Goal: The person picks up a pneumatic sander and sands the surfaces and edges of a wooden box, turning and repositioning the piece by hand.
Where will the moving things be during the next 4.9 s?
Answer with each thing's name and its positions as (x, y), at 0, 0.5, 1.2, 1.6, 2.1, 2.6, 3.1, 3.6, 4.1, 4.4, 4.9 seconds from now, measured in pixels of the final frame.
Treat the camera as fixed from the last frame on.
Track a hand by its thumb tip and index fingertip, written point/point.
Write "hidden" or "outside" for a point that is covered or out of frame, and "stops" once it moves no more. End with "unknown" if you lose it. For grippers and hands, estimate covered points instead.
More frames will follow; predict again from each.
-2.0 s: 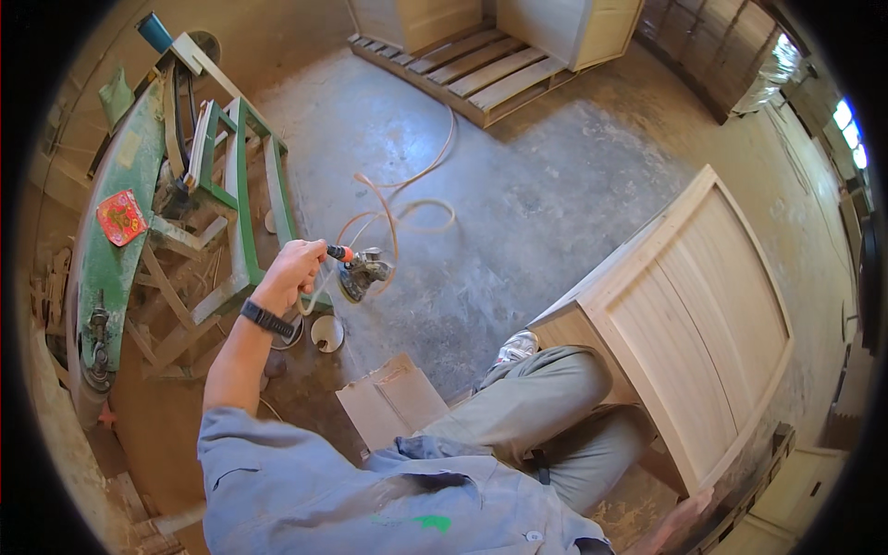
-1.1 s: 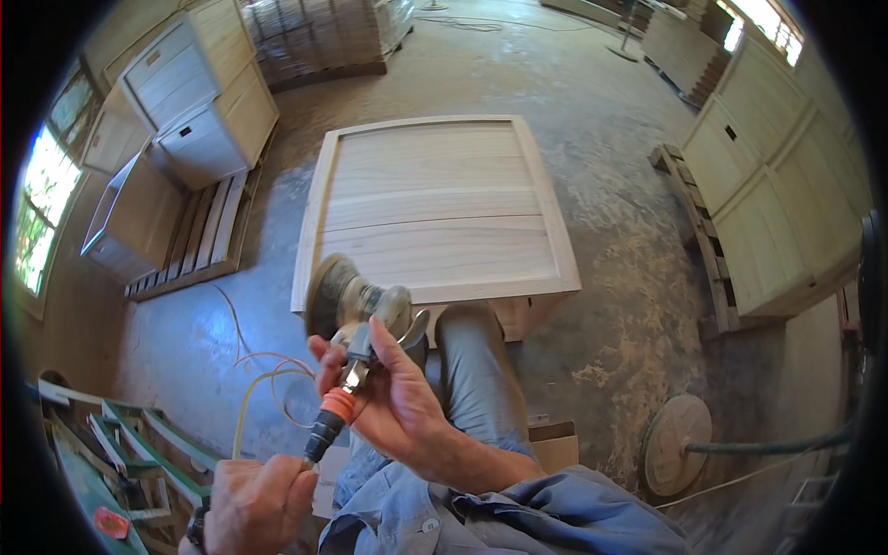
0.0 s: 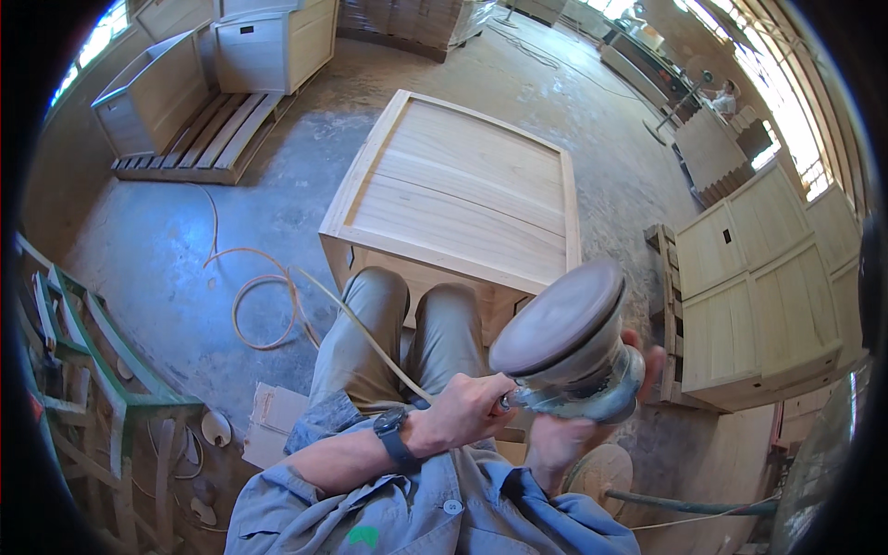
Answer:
pneumatic orbital sander: (572, 347) (606, 374) (647, 445) (645, 429) (635, 359) (583, 316) (561, 308) (543, 291) (555, 301) (557, 274) (553, 299)
light wooden box: (458, 201) (458, 201) (454, 201) (447, 213) (440, 225) (425, 227) (421, 239) (438, 236) stops
yellow air hose: (375, 347) (423, 420) (462, 470) (464, 464) (487, 451) (505, 432) (513, 420) (519, 376) (535, 369) (525, 346) (522, 357)
left hand: (507, 411)/(508, 391) (474, 358)/(464, 329) (321, 230)/(315, 230) (306, 245)/(300, 245) (293, 257)/(290, 259) (282, 262)/(280, 260) (277, 283)/(276, 278) (300, 155)/(308, 137) (441, 184)/(446, 170) (443, 190)/(447, 176) (439, 190)/(442, 177)
right hand: (575, 403)/(637, 345) (637, 403)/(661, 372) (679, 478)/(697, 443) (676, 448)/(701, 420) (656, 361)/(686, 340) (595, 315)/(624, 293) (563, 314)/(592, 284) (546, 306)/(561, 272) (556, 305)/(567, 291) (561, 275)/(571, 261) (556, 303)/(567, 287)

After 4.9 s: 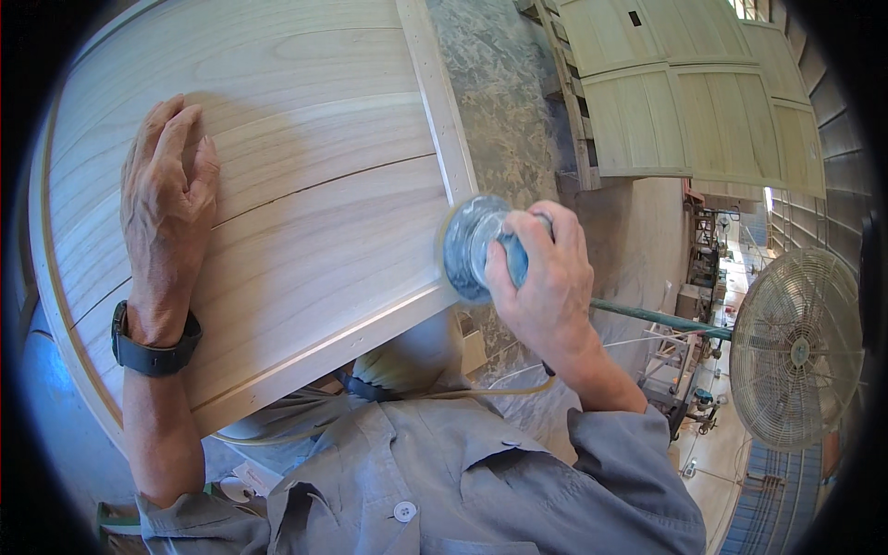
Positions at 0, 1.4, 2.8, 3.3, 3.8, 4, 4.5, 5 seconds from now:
pneumatic orbital sander: (488, 250) (493, 224) (462, 141) (458, 117) (457, 122) (463, 141) (488, 205) (488, 214)
yellow air hose: (486, 393) (479, 395) (462, 358) (464, 346) (465, 346) (463, 357) (476, 390) (473, 392)
right hand: (494, 251)/(507, 225) (499, 215)/(514, 190) (472, 120)/(486, 97) (466, 92)/(482, 72) (467, 98)/(482, 77) (471, 119)/(488, 100) (495, 193)/(511, 166) (497, 203)/(514, 179)

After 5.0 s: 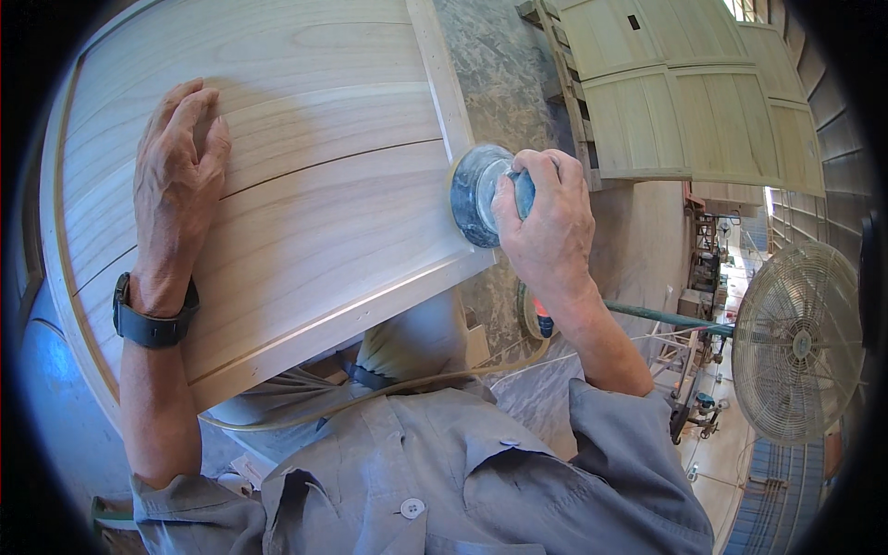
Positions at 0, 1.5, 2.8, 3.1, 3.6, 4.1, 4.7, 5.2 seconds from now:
pneumatic orbital sander: (493, 196) (499, 213) (478, 162) (470, 130) (453, 86) (449, 71) (441, 50) (434, 38)
yellow air hose: (479, 372) (474, 381) (488, 363) (487, 342) (482, 311) (488, 298) (501, 272) (503, 261)
right hand: (502, 185)/(517, 162) (511, 205)/(527, 183) (488, 143)/(502, 126) (478, 108)/(494, 93) (463, 56)/(481, 43) (455, 42)/(475, 29) (447, 21)/(467, 8) (436, 7)/outside

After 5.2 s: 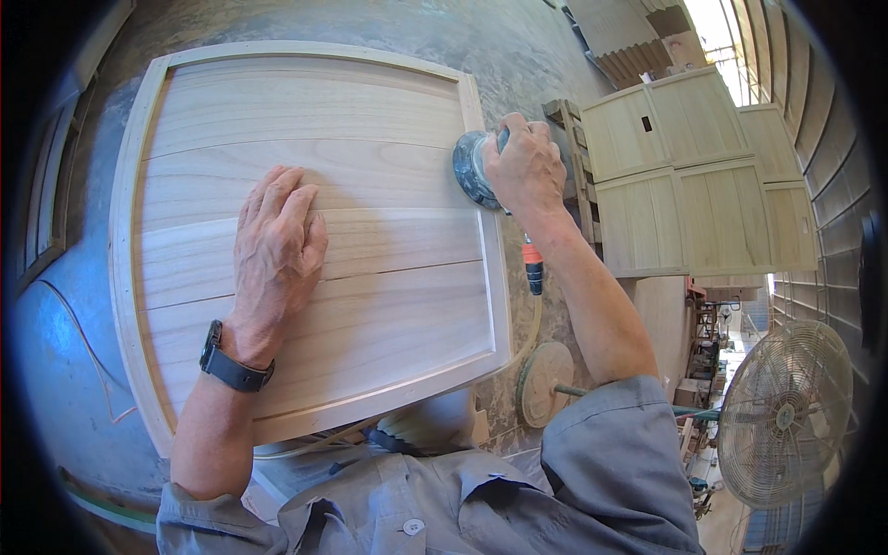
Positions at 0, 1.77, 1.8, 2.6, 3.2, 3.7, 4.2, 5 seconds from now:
pneumatic orbital sander: (484, 166) (474, 101) (474, 99) (475, 83) (470, 71) (487, 92) (474, 74) (447, 57)
yellow air hose: (516, 359) (502, 319) (502, 317) (500, 290) (500, 274) (507, 291) (506, 272) (495, 261)
right hand: (490, 140)/(507, 127) (478, 72)/(496, 66) (478, 72)/(496, 65) (480, 54)/(496, 51) (474, 41)/(489, 37) (490, 63)/(504, 59) (480, 47)/(493, 42) (449, 29)/(464, 24)

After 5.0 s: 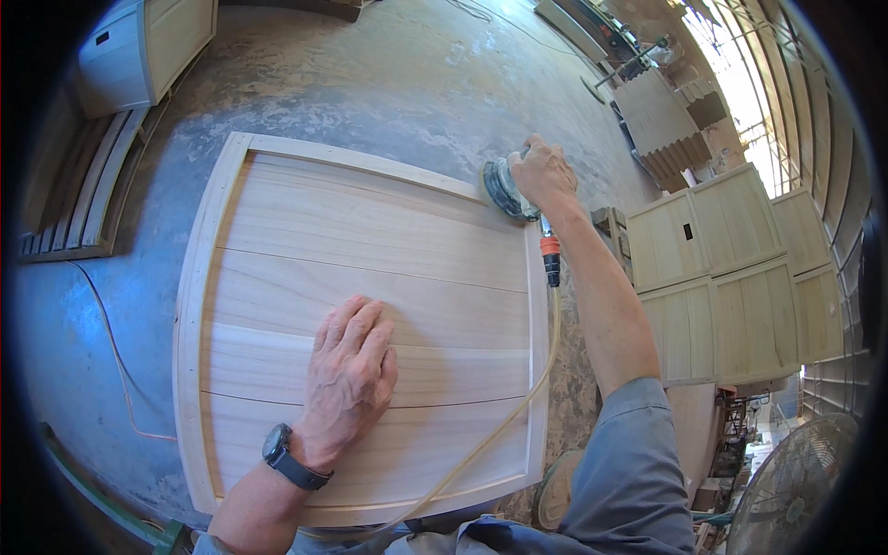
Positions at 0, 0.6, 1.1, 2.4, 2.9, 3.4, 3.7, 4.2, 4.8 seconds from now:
pneumatic orbital sander: (512, 185) (533, 208) (536, 210) (542, 289) (526, 213) (520, 185) (513, 191) (467, 168) (418, 154)
yellow air hose: (536, 388) (545, 400) (545, 402) (560, 462) (539, 416) (542, 381) (540, 390) (519, 378) (502, 367)
right hand: (517, 157)/(530, 149) (540, 181)/(553, 173) (543, 185)/(558, 178) (548, 268)/(559, 252) (531, 185)/(544, 176) (525, 157)/(537, 147) (520, 162)/(532, 152) (472, 140)/(486, 130) (418, 120)/(436, 110)

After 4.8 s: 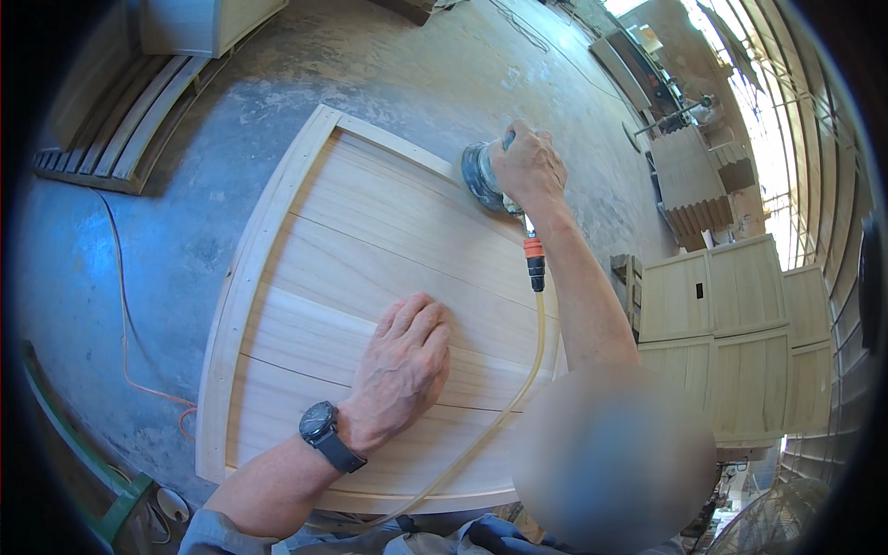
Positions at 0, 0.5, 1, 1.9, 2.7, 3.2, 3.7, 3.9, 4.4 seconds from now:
pneumatic orbital sander: (490, 173) (448, 150) (403, 127) (336, 107) (255, 195) (310, 140) (445, 142) (475, 159) (380, 119)
yellow air hose: (527, 384) (513, 363) (484, 336) (458, 315) (462, 343) (451, 335) (492, 352) (501, 363) (470, 343)
left hand: (437, 350)/(444, 331) (475, 383)/(485, 372) (464, 362)/(464, 358) (468, 334)/(461, 326) (491, 364)/(484, 376) (484, 343)/(485, 357) (495, 363)/(491, 369) (499, 378)/(494, 378) (492, 361)/(491, 360)
right hand: (499, 143)/(513, 136) (453, 114)/(469, 108) (403, 92)/(424, 84) (323, 72)/(347, 58) (249, 166)/(266, 144) (306, 108)/(326, 92) (447, 108)/(462, 101) (478, 125)/(494, 119) (381, 81)/(400, 73)

